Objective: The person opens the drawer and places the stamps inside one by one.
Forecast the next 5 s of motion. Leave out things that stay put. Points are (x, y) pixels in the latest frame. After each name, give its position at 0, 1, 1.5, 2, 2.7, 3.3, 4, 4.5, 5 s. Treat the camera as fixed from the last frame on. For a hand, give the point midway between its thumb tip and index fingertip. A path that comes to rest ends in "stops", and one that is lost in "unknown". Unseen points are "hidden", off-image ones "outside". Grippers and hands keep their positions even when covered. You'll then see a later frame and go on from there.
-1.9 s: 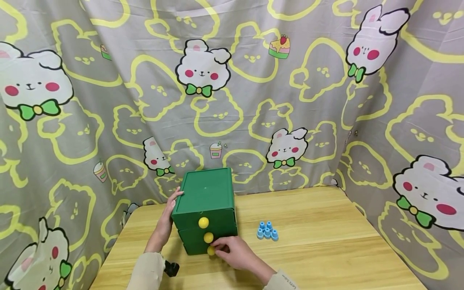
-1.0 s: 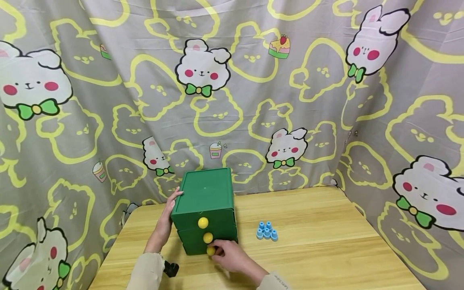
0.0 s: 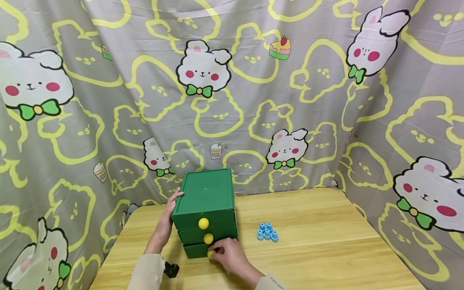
green drawer with yellow knob: (207, 250) (209, 253) (209, 255) (209, 257) (209, 260) (210, 261) stops
right hand: (208, 258) (208, 264) (208, 269) (208, 274) (208, 280) (208, 282) (207, 284) (207, 285) (206, 288)

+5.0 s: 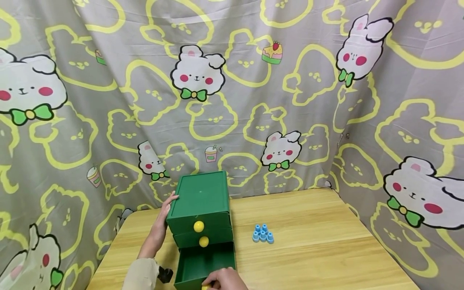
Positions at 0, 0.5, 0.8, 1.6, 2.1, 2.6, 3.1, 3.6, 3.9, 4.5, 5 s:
small blue stamp: (270, 238) (270, 238) (270, 238) (270, 238) (270, 238) (270, 237) (270, 236) (270, 235) (270, 234) (262, 233) (249, 240)
right hand: outside outside outside (245, 236) (267, 225) (269, 235) (269, 239) (270, 236) (268, 234) (259, 233) (246, 242)

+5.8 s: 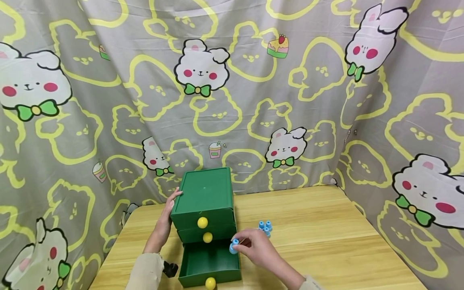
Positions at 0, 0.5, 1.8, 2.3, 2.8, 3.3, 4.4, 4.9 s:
small blue stamp: (234, 246) (224, 250) (202, 264) (198, 264) (197, 266) (194, 264) (191, 262) (190, 263)
right hand: (232, 248) (221, 252) (198, 269) (194, 269) (194, 271) (191, 270) (190, 265) (189, 266)

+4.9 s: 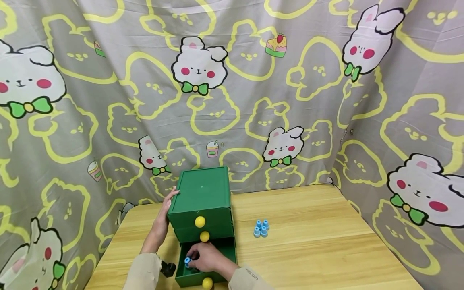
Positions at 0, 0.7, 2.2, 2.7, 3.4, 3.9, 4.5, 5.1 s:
small blue stamp: (265, 224) (265, 224) (265, 224) (265, 223) (266, 220) (261, 219) (253, 226) (244, 237)
right hand: (187, 265) (198, 263) (267, 223) (266, 225) (266, 222) (261, 220) (252, 227) (244, 239)

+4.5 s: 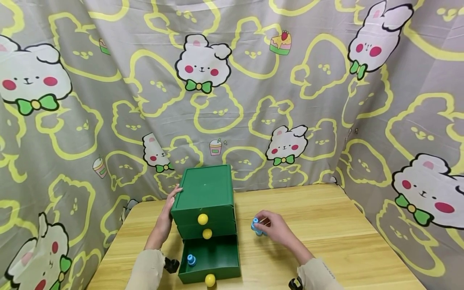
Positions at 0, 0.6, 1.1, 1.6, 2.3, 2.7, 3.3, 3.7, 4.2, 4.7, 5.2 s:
small blue stamp: (255, 224) (247, 235) (239, 240) (229, 244) (216, 252) (211, 255) (205, 257) (202, 258) stops
right hand: (254, 225) (246, 237) (238, 243) (228, 248) (215, 255) (210, 258) (203, 261) stops

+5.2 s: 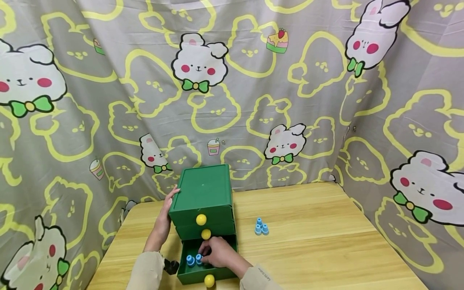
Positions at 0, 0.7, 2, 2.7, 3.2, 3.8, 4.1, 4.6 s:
right hand: (199, 262) (202, 259) (242, 223) (267, 224) (267, 232) (265, 232) (265, 230) (263, 227)

